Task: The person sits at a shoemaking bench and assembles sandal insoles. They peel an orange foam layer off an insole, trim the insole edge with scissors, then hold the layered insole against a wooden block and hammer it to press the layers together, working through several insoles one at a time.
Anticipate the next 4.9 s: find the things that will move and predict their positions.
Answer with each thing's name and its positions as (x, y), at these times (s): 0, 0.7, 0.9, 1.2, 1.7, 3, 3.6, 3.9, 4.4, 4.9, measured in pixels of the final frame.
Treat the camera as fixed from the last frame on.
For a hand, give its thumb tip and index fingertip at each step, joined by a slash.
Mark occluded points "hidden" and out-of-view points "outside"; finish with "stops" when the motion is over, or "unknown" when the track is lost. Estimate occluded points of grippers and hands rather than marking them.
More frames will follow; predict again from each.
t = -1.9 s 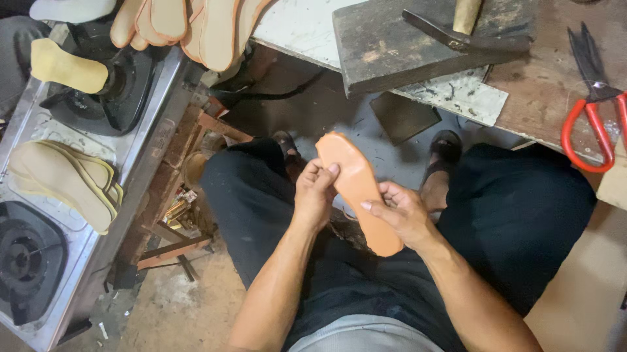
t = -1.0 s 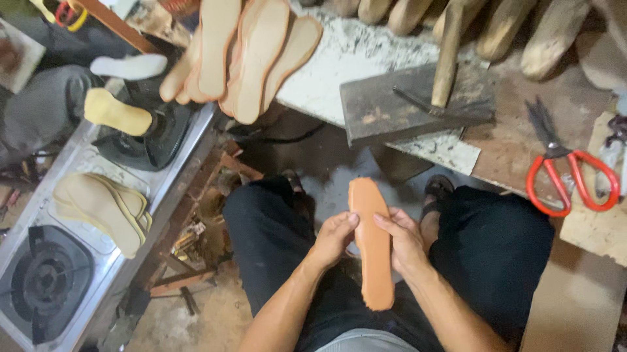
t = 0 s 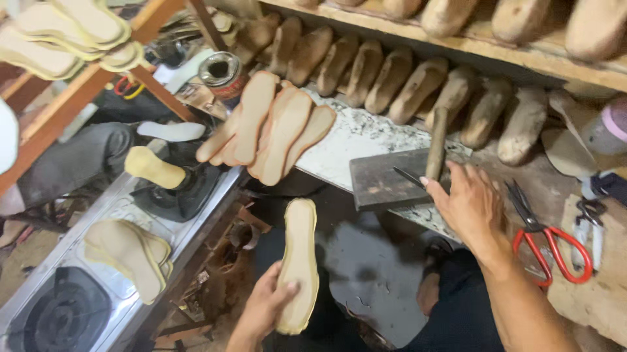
orange and beige layered insole: (299, 264) (366, 202) (373, 199) (367, 194) (365, 198) (368, 198) (371, 197) (371, 197) (371, 197) (380, 195)
wooden-handled cobbler's hammer: (435, 156) (555, 169) (515, 166) (445, 161) (371, 138) (386, 149) (385, 144) (389, 147) (397, 157) (387, 153)
left hand: (298, 282)/(299, 262) (351, 208)/(358, 193) (354, 201)/(364, 186) (352, 192)/(364, 179) (357, 190)/(360, 178) (362, 193)/(352, 182) (360, 194)/(351, 179) (361, 194)/(348, 184) (348, 198)/(349, 183) (361, 190)/(353, 179)
right hand: (427, 181)/(450, 164) (561, 196)/(540, 186) (499, 194)/(495, 177) (432, 194)/(432, 170) (374, 162)/(386, 145) (384, 176)/(402, 162) (379, 173)/(398, 158) (383, 177)/(401, 164) (389, 187)/(406, 172) (384, 183)/(402, 168)

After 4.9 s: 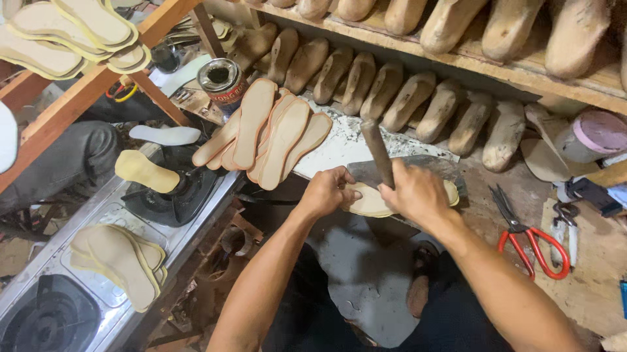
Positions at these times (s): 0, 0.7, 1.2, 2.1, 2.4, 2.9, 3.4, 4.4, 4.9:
orange and beige layered insole: (377, 200) (380, 208) (385, 215) (395, 222) (395, 222) (394, 227) (395, 229) (386, 238) (368, 243)
wooden-handled cobbler's hammer: (381, 160) (372, 153) (370, 149) (370, 144) (374, 146) (372, 144) (376, 145) (374, 152) (371, 152)
right hand: (382, 189)/(398, 174) (369, 181)/(385, 164) (365, 180)/(381, 167) (366, 178)/(381, 164) (371, 182)/(385, 164) (365, 179)/(381, 163) (368, 181)/(386, 168) stops

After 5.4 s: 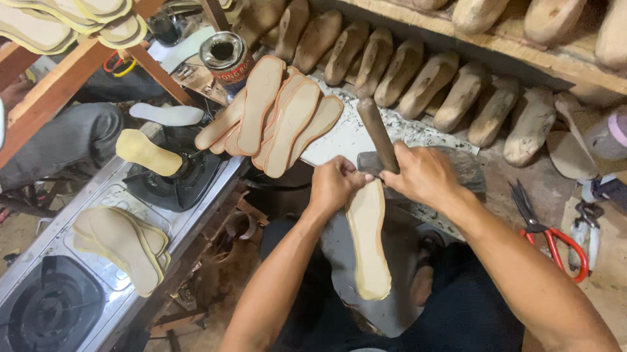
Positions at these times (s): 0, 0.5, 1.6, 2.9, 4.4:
orange and beige layered insole: (368, 238) (350, 232) (349, 201) (361, 192) (416, 237)
wooden-handled cobbler's hammer: (382, 143) (378, 141) (387, 151) (423, 132) (427, 151)
left hand: (369, 179)/(349, 176) (371, 179)/(354, 175) (363, 184)/(345, 172) (362, 184)/(354, 176) (393, 221)/(379, 187)
right hand: (383, 176)/(399, 155) (379, 173)/(394, 151) (388, 180)/(399, 161) (401, 168)/(421, 153) (408, 180)/(433, 179)

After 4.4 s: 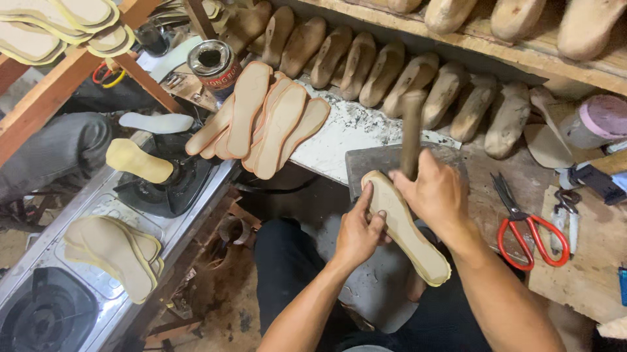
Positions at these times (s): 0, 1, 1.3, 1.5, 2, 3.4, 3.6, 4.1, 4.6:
orange and beige layered insole: (405, 229) (353, 190) (370, 185) (369, 187) (371, 186) (381, 177) (373, 182) stops
wooden-handled cobbler's hammer: (410, 145) (410, 146) (381, 130) (380, 141) (391, 139) (399, 127) (381, 149) (381, 156) (378, 147)
left hand: (383, 215)/(368, 183) (346, 188)/(349, 170) (361, 185)/(365, 172) (361, 184)/(363, 172) (359, 184)/(351, 178) (359, 185)/(359, 169) (362, 185)/(356, 174) (351, 186)/(335, 176) (358, 182)/(347, 177)
right hand: (394, 174)/(418, 171) (395, 175)/(420, 167) (382, 157)/(398, 143) (382, 166)/(394, 147) (389, 169)/(401, 149) (392, 156)/(409, 145) (383, 175)/(391, 151) (381, 182)/(392, 162) (379, 178)/(393, 165)

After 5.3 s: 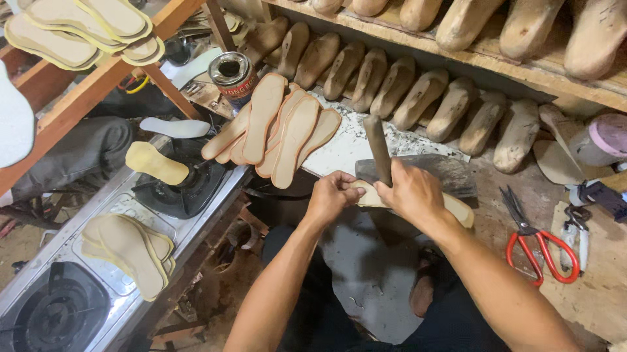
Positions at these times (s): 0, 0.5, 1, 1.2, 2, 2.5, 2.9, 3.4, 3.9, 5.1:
orange and beige layered insole: (407, 202) (405, 206) (404, 206) (390, 204) (409, 225) (402, 232) (399, 233) (391, 237) (384, 239) (344, 232)
wooden-handled cobbler's hammer: (381, 156) (387, 162) (382, 158) (387, 155) (381, 146) (377, 142) (381, 144) (379, 148) (382, 149) (379, 144)

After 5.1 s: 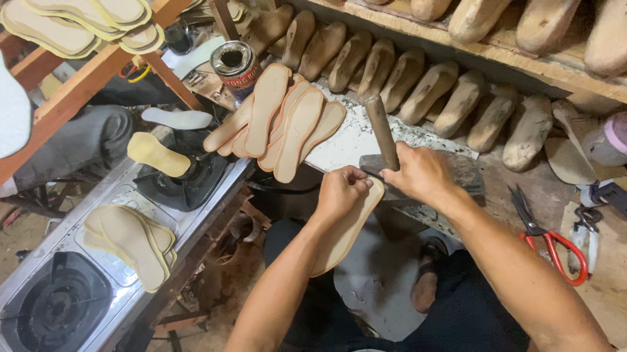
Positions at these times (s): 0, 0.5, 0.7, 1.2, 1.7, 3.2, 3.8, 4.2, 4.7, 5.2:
orange and beige layered insole: (347, 229) (351, 217) (331, 211) (335, 211) (330, 206) (339, 195) (343, 196) (343, 205) (331, 268) (323, 262)
wooden-handled cobbler's hammer: (385, 140) (390, 150) (393, 142) (389, 148) (378, 142) (394, 158) (440, 141) (431, 155) (429, 151) (424, 158)
left hand: (369, 181)/(362, 180) (367, 187)/(356, 178) (370, 191)/(363, 185) (369, 191)/(361, 191) (370, 190)/(363, 186) (375, 190)/(358, 184) (375, 188)/(360, 183) (368, 189)/(357, 186) (314, 204)/(340, 214) (277, 221)/(299, 210)
right hand: (384, 175)/(399, 161) (389, 185)/(401, 165) (387, 178)/(404, 163) (386, 182)/(401, 167) (377, 176)/(395, 162) (392, 187)/(401, 164) (412, 170)/(431, 178) (407, 189)/(427, 174) (412, 168)/(434, 143) (367, 302)/(364, 277)

